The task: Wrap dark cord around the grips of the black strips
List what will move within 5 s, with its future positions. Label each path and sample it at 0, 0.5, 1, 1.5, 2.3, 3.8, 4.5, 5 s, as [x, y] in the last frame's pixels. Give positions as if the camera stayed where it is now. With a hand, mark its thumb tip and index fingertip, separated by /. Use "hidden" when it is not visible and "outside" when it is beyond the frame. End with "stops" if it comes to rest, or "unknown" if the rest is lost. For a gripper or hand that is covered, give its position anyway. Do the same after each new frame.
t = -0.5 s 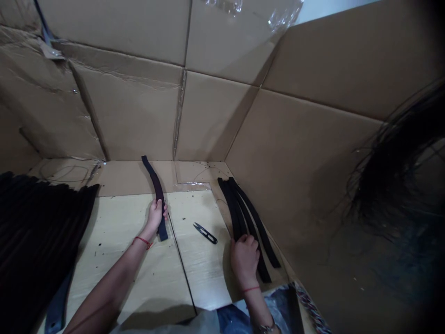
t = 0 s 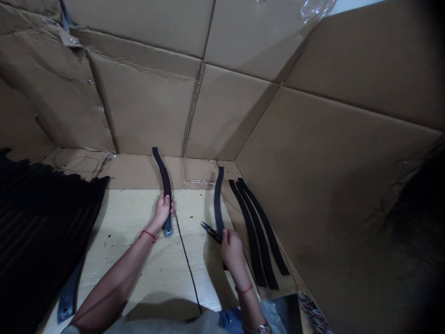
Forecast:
black strip with cord-wrapped grip: [167, 190] [152, 179] [134, 164] [144, 140] [140, 136] [169, 149] [144, 143] [153, 147]
bare curved black strip: [218, 215] [176, 214] [174, 216] [182, 235] stops
black thread snips: [211, 232] [211, 232] [211, 232] [200, 226] [161, 204] [182, 201] [168, 207] [169, 206]
right hand: [224, 226]/[217, 234] [180, 230]/[181, 222] [186, 228]/[189, 221] unknown

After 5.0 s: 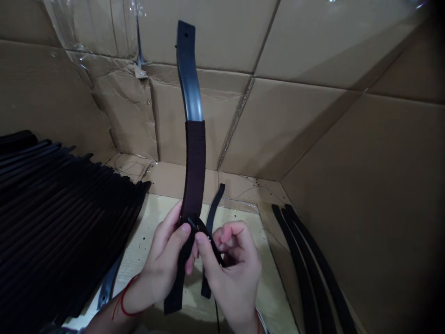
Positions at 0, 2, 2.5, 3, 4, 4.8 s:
black strip with cord-wrapped grip: [195, 169] [217, 186] [230, 192] [232, 195] [230, 196] [196, 180]
black thread snips: [206, 236] [252, 231] [251, 234] [250, 234] [249, 238] [214, 245]
left hand: [190, 219]/[196, 202] [203, 234]/[206, 209] [209, 243]/[210, 216] unknown
right hand: [200, 231]/[220, 248] [224, 225]/[227, 217] [221, 224]/[225, 231] [222, 227]/[227, 236] [216, 229]/[230, 249] [210, 242]/[223, 237]

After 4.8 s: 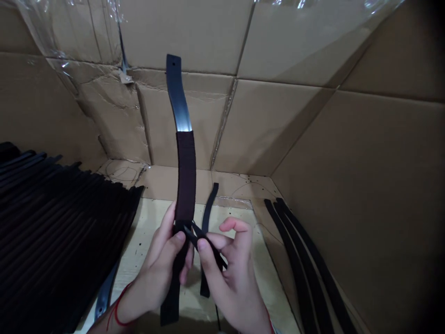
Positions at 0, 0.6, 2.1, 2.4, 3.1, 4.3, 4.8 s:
black strip with cord-wrapped grip: [186, 181] [183, 182] [169, 170] [219, 199] [194, 212] [184, 219] [181, 224]
black thread snips: [204, 241] [204, 241] [234, 248] [236, 228] [218, 247] [206, 247] [206, 251]
left hand: [185, 226]/[180, 199] [188, 227]/[176, 197] [170, 202]/[179, 196] [202, 238]/[209, 242] [185, 245]/[192, 265] [174, 262]/[181, 285] [168, 265]/[178, 288]
right hand: [202, 239]/[213, 233] [196, 241]/[212, 240] [200, 231]/[209, 220] [212, 219]/[209, 227] [191, 237]/[193, 257] [179, 241]/[184, 252] [177, 246]/[183, 260]

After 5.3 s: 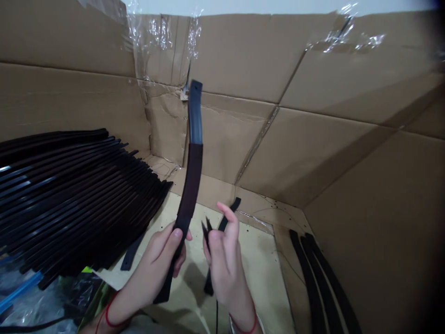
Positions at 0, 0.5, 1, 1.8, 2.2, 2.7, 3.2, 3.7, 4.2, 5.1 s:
black strip with cord-wrapped grip: [191, 186] [199, 186] [198, 186] [197, 187] [200, 188] [186, 188] [216, 199] [180, 198] [84, 174] [58, 181]
black thread snips: [207, 234] [203, 240] [203, 238] [203, 243] [204, 245] [205, 240] [226, 234] [188, 233] [233, 216] [254, 216]
left hand: [182, 229]/[190, 242] [186, 232]/[187, 255] [187, 231]/[189, 253] [186, 236]/[189, 257] [191, 236]/[198, 249] [183, 233]/[188, 251] [197, 245]/[207, 261] [159, 240]/[156, 241] [64, 194]/[55, 194] [80, 188]/[68, 190]
right hand: [211, 227]/[215, 205] [198, 233]/[205, 232] [198, 233]/[209, 231] [199, 235]/[211, 236] [198, 234]/[210, 242] [201, 231]/[206, 227] [203, 220]/[206, 229] [165, 233]/[171, 221] [214, 205]/[212, 203] [233, 207]/[229, 205]

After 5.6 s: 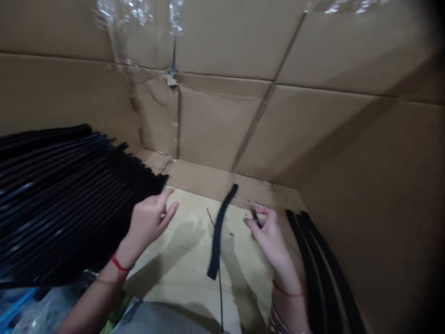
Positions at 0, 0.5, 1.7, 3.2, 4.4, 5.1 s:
bare curved black strip: [218, 229] [219, 230] [210, 181] [230, 188] [283, 192] [200, 168]
black thread snips: [259, 239] [269, 256] [263, 226] stops
dark cord: [220, 288] [220, 288] [244, 245] [243, 219] [260, 221] [228, 213]
left hand: [174, 203]/[171, 192] [229, 229]/[215, 221] [211, 188]/[217, 181] [220, 212]/[223, 188] [216, 206]/[219, 205] [187, 170]/[193, 164]

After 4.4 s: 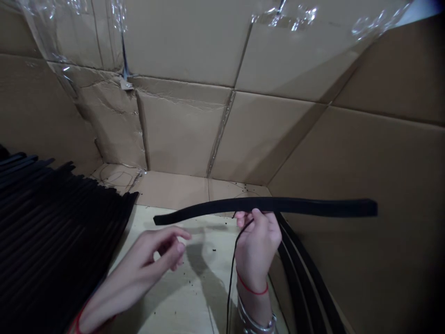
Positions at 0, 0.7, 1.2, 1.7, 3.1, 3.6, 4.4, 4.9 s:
bare curved black strip: [254, 204] [158, 199] [147, 214] [175, 230] [187, 256] [186, 257] [183, 244] [201, 267]
dark cord: [234, 250] [197, 258] [212, 277] [224, 261] [207, 267] [205, 268] [207, 269] [204, 288]
left hand: [184, 239]/[190, 231] [143, 197]/[153, 185] [149, 194]/[159, 197] [183, 217]/[192, 214] [199, 229]/[210, 242] [204, 230]/[205, 245] [189, 227]/[196, 248] [201, 260]/[212, 287]
right hand: [252, 206]/[254, 217] [191, 224]/[187, 219] [224, 253]/[212, 232] [236, 211]/[244, 213] [214, 217]/[213, 222] [211, 218]/[212, 222] [202, 228]/[206, 234] [193, 233]/[201, 235]

